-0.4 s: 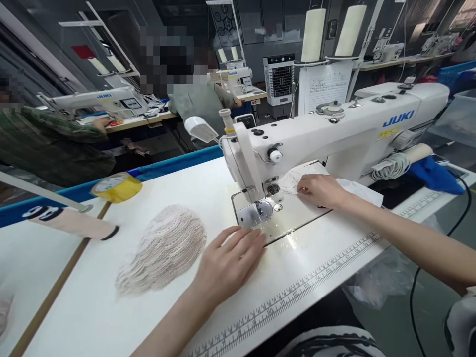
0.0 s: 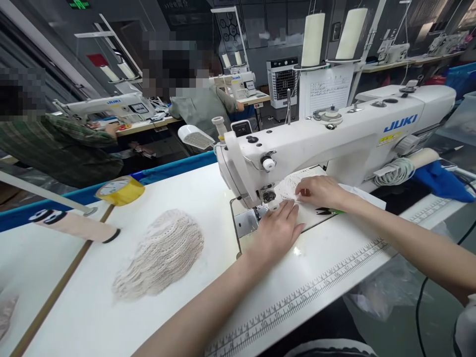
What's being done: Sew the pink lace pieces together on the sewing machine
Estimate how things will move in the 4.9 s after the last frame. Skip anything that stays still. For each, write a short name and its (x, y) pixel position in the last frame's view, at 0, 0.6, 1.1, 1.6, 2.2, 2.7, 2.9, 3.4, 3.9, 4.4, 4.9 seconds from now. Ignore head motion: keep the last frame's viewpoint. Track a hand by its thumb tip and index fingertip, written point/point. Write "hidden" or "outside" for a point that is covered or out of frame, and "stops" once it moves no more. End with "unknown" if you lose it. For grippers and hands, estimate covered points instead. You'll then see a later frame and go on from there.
pale pink lace piece: (293, 188) (292, 187) (297, 187) (300, 204) (267, 282) (256, 284) (255, 278) stops
left hand: (303, 225)/(299, 209) (304, 225)/(300, 210) (307, 220)/(301, 202) (304, 207)/(309, 198) (274, 257)/(274, 255) unknown
right hand: (300, 196)/(299, 195) (294, 197)/(294, 195) (298, 176)/(300, 183) (313, 195)/(300, 192) (299, 252)/(297, 243) (256, 263)/(256, 255) (255, 248)/(261, 244) (265, 246)/(254, 242) (266, 250)/(257, 247) (265, 252)/(259, 249) (268, 249)/(258, 256)

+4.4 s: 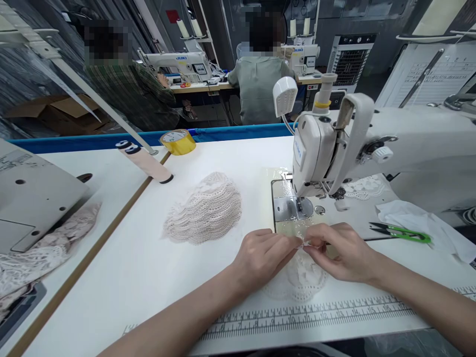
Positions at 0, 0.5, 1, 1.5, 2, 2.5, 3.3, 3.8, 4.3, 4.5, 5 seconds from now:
pale pink lace piece: (299, 272) (303, 270) (305, 280) (306, 259) (311, 251) (309, 240) (311, 241) (308, 228) (302, 223) (302, 220) (310, 212)
left hand: (296, 246)/(300, 247) (301, 254)/(300, 254) (300, 259)/(309, 261) (296, 238)/(297, 218) (307, 245)/(306, 226) (310, 238)/(305, 217) (309, 236)/(305, 216) (307, 232)/(305, 215) (302, 255)/(296, 245) (295, 241)/(297, 245) (301, 225)/(304, 224)
right hand: (310, 247)/(306, 243) (317, 246)/(307, 250) (328, 275)/(325, 287) (306, 223)/(308, 229) (316, 220)/(308, 217) (313, 221)/(307, 209) (314, 219)/(307, 207) (312, 218)/(306, 203) (324, 237)/(327, 245) (324, 228)/(324, 237) (326, 217)/(315, 217)

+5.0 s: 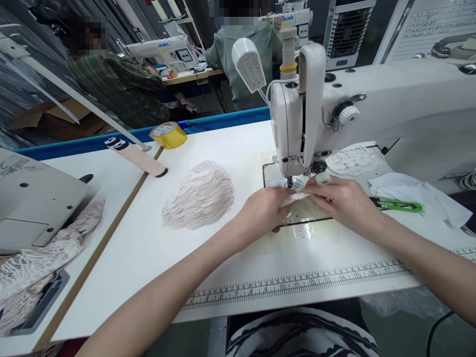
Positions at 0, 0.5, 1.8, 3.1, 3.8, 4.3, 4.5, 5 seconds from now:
pale pink lace piece: (297, 191) (293, 192) (289, 197) (292, 187) (284, 186) (282, 180) stops
left hand: (289, 204)/(292, 203) (299, 207)/(289, 208) (286, 218)/(296, 209) (288, 193)/(289, 204) (293, 221)/(294, 207) (292, 215)/(293, 200) stops
right hand: (311, 194)/(302, 196) (306, 192)/(300, 194) (311, 209)/(302, 209) (300, 193)/(296, 196) (302, 202)/(296, 203) (306, 194)/(297, 196) (302, 194)/(295, 191) (299, 200)/(296, 189)

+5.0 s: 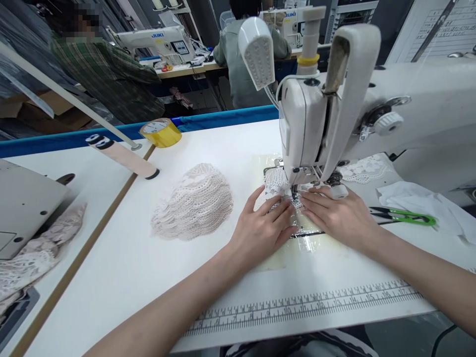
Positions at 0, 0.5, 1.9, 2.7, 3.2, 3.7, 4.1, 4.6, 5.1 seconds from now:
pale pink lace piece: (287, 187) (286, 185) (295, 220) (300, 223) (303, 223) (300, 220) (299, 211) (300, 214) (297, 209)
left hand: (297, 225)/(297, 210) (297, 223)/(296, 207) (286, 211)/(290, 206) (306, 235)/(303, 211) (307, 236)/(304, 209) (305, 250)/(302, 220) (294, 229)/(298, 218) (292, 231)/(303, 217) (290, 225)/(300, 212)
right hand: (306, 210)/(302, 197) (304, 209)/(301, 195) (318, 209)/(300, 206) (310, 208)/(306, 204) (307, 210)/(303, 195) (309, 216)/(302, 213) (313, 221)/(302, 216) (315, 220)/(304, 224) (317, 215)/(303, 216)

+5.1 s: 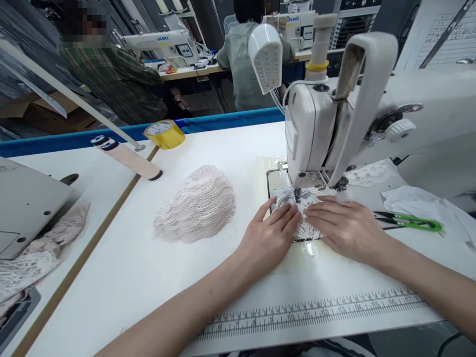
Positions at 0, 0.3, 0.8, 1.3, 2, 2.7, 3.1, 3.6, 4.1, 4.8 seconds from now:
pale pink lace piece: (301, 213) (301, 211) (302, 210) (300, 202) (296, 198) (291, 191) (285, 184) (294, 242) (291, 244) (285, 242)
left hand: (294, 229)/(304, 216) (294, 230)/(305, 219) (292, 230)/(303, 219) (296, 225)/(303, 213) (298, 225)/(298, 208) (297, 219)/(295, 199) (295, 218)/(293, 195) (289, 228)/(291, 212) (279, 229)/(280, 230) (289, 231)/(290, 231)
right hand: (321, 219)/(307, 220) (319, 218)/(305, 219) (316, 217)/(304, 217) (317, 214)/(305, 212) (309, 217)/(306, 213) (307, 216)/(304, 205) (311, 209)/(311, 198) (317, 209)/(311, 202) (303, 246)/(290, 225) (301, 233)/(303, 229)

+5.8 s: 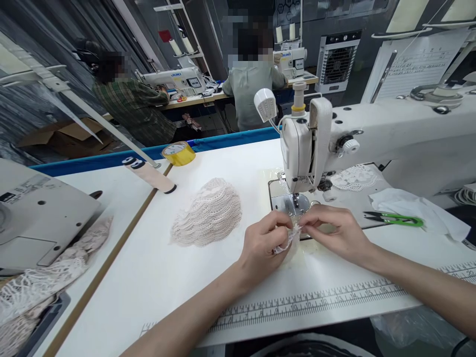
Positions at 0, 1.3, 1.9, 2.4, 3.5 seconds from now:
pale pink lace piece: (289, 237) (290, 235) (299, 248) (292, 259) (298, 220)
left hand: (290, 233)/(278, 250) (288, 236)/(282, 251) (289, 242)/(307, 233) (297, 247)/(303, 254) (296, 226)/(300, 219)
right hand: (306, 227)/(299, 229) (306, 230)/(299, 231) (311, 241)/(310, 257) (309, 243)/(312, 249) (298, 212)/(299, 217)

